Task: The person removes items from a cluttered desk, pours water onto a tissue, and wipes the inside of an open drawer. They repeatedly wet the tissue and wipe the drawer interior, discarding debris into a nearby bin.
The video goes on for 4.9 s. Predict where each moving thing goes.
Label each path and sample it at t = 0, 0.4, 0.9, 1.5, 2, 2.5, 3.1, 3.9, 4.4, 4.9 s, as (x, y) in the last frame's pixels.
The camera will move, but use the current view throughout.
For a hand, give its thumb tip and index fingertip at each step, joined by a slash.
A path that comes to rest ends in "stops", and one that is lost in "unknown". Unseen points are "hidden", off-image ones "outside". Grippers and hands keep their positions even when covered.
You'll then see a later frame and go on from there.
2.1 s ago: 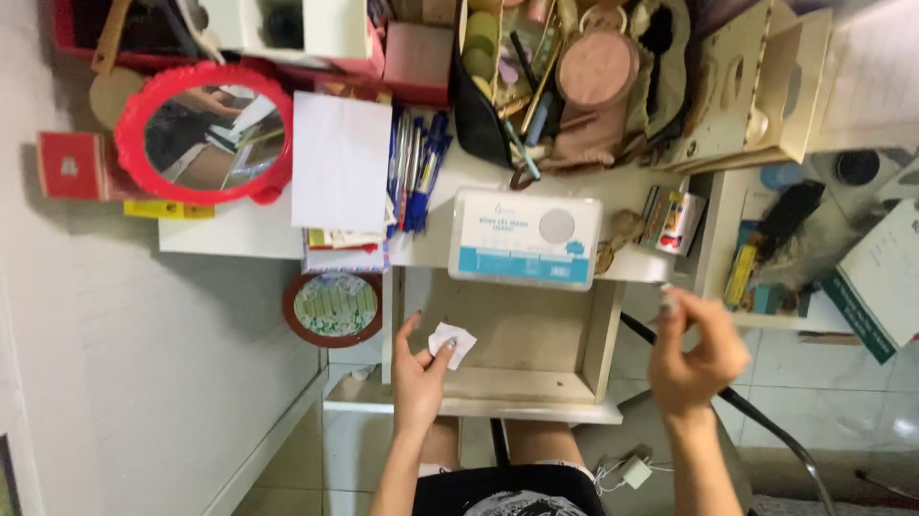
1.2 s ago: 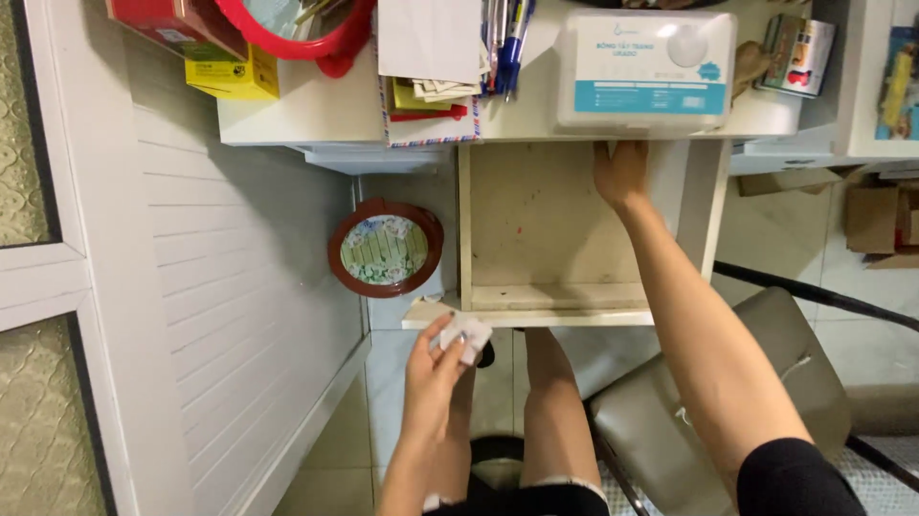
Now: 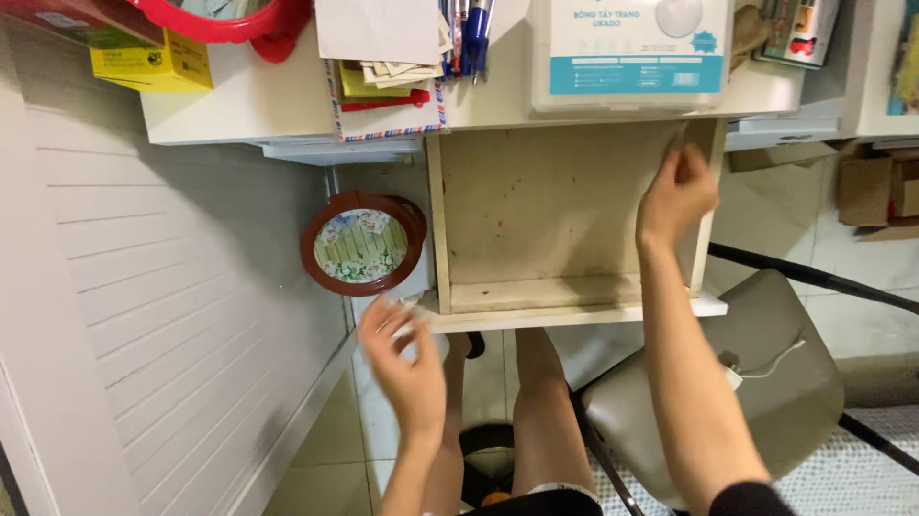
small dirty wiping pad: (678, 140) hidden hidden hidden (466, 223) (485, 214) (506, 204) hidden hidden hidden
left hand: (420, 320)/(387, 301) (425, 315)/(411, 334) (455, 327)/(439, 318) (459, 329)/(447, 326) (460, 321)/(448, 315) (456, 324)/(439, 312) (455, 324)/(444, 319) (451, 321)/(436, 316) stops
right hand: (679, 141)/(671, 175) (620, 155)/(616, 147) (474, 137)/(468, 122) (465, 262)/(441, 233) (463, 229)/(464, 218) (505, 146)/(497, 151) (511, 207)/(509, 211) (475, 163)/(467, 157) (457, 180)/(458, 164) (484, 158)/(480, 158)

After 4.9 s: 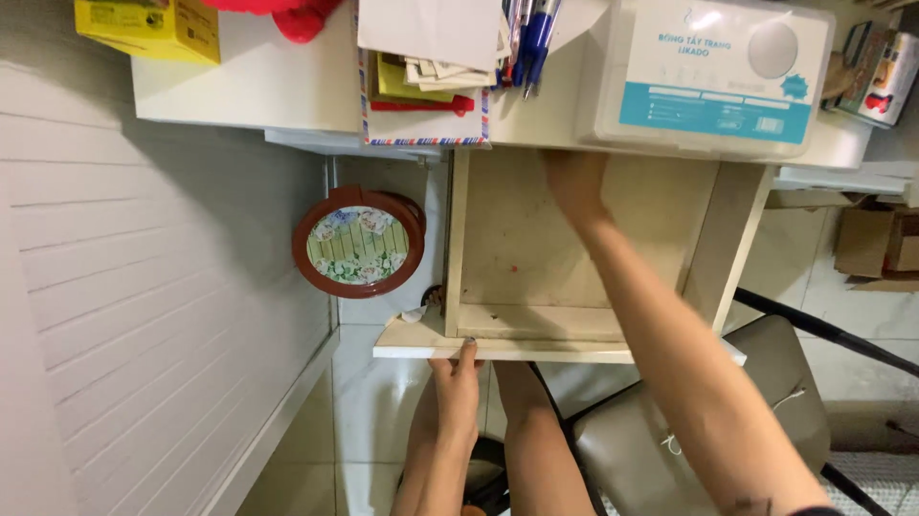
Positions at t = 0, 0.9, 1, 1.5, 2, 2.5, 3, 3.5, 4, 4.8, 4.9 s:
small dirty wiping pad: hidden (536, 183) (524, 240) hidden hidden hidden (552, 241) (582, 240) hidden hidden hidden
left hand: (468, 344)/(447, 329) (463, 342)/(451, 339) (461, 342)/(449, 340) (469, 345)/(450, 336) (467, 346)/(450, 336) (467, 349)/(449, 339) (464, 345)/(443, 334) (466, 347)/(454, 352) (470, 347)/(458, 342) (471, 347)/(461, 350) (470, 349)/(455, 343)
right hand: (518, 174)/(514, 173) (543, 183)/(541, 192) (533, 243)/(523, 236) (551, 161)/(549, 143) (549, 176)/(545, 177) (560, 200)/(547, 199) (578, 247)/(568, 237) (592, 240)/(582, 238) (649, 179)/(640, 171) (707, 152)/(714, 118) (695, 235)/(690, 208)

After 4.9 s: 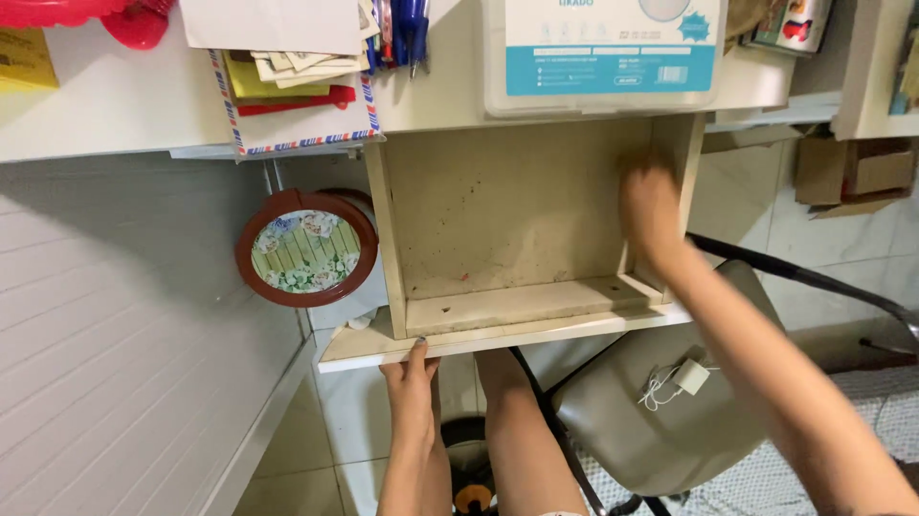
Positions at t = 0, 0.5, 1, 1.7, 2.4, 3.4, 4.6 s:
small dirty wiping pad: hidden hidden hidden (608, 252) (524, 270) (556, 245) (467, 275)
left hand: (420, 345)/(407, 340) (422, 343)/(410, 340) (422, 337)/(401, 333) (424, 334)/(395, 344) (427, 336)/(392, 342) stops
right hand: (644, 190)/(635, 162) (632, 102)/(626, 111) (606, 119)/(613, 137) (609, 253)/(604, 240) (523, 269)/(521, 261) (551, 249)/(549, 234) (468, 273)/(465, 261)

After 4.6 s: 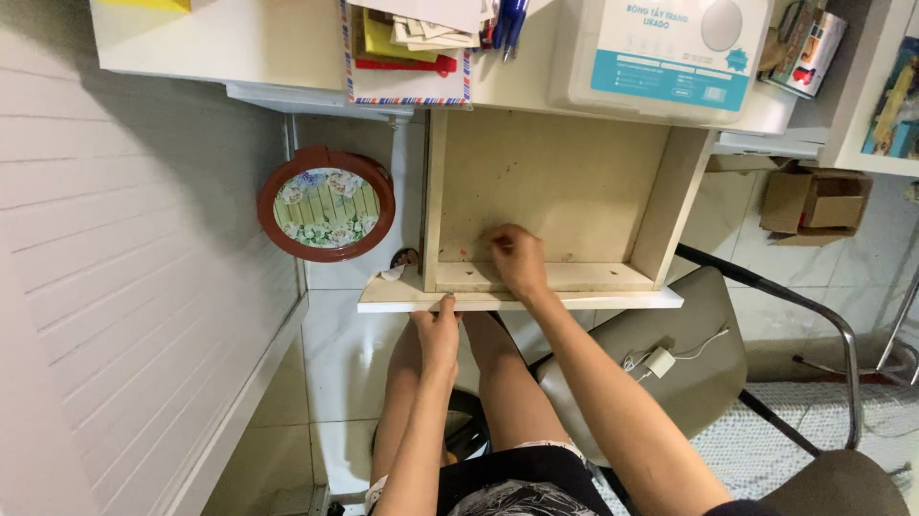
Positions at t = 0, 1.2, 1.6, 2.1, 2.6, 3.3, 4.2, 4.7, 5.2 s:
small dirty wiping pad: (495, 241) (521, 233) (588, 240) (521, 244) (533, 238) (455, 236) (501, 246) (542, 237) (526, 242)
left hand: (450, 294)/(414, 301) (448, 290)/(415, 297) (446, 294)/(413, 305) (446, 292)/(413, 297) (447, 289)/(409, 296) (449, 291)/(408, 296) (328, 293)/(321, 285) (355, 266)/(376, 285) (389, 271)/(391, 287)
right hand: (497, 240)/(495, 228) (516, 235)/(517, 224) (581, 238)/(588, 229) (518, 252)/(529, 240) (532, 244)/(540, 228) (442, 259)/(457, 216) (496, 249)/(500, 234) (546, 237)/(548, 228) (530, 244)/(533, 235)

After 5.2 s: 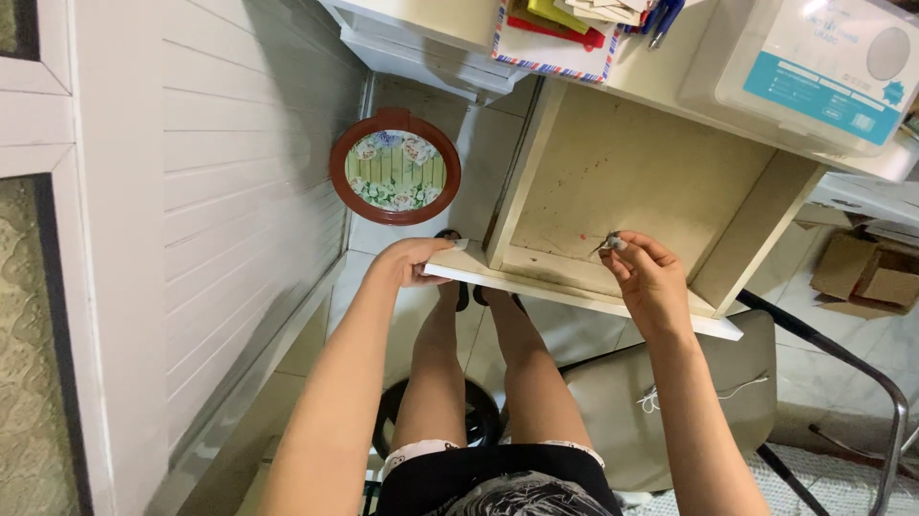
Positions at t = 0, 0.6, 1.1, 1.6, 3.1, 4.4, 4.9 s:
small dirty wiping pad: (612, 242) (623, 240) (644, 237) (657, 198) (427, 180) hidden hidden
brown bin lid with floral print: (395, 169) (395, 169) (395, 169) (395, 169) (384, 132) hidden hidden
left hand: (454, 244)/(449, 261) (466, 248)/(456, 258) (378, 269)/(395, 273) (357, 225)/(387, 240) (346, 146)/(352, 171) unknown
right hand: (617, 245)/(620, 237) (629, 241)/(632, 234) (653, 236)/(652, 225) (671, 200)/(671, 197) (430, 178)/(430, 171) (406, 113)/(416, 85) (406, 123)/(410, 108)

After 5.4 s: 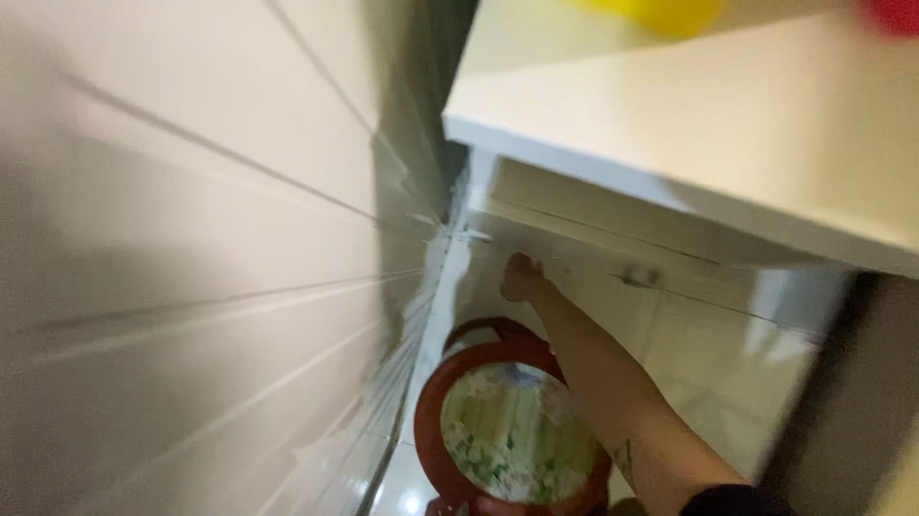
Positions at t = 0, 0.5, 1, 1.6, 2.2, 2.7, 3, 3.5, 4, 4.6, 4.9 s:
brown bin lid with floral print: hidden (539, 364) (536, 363) (538, 418) stops
small pale scrap: hidden (639, 322) outside hidden hidden hidden hidden hidden hidden hidden hidden
right hand: (505, 288)/(514, 266) (717, 402)/(649, 353) outside unknown

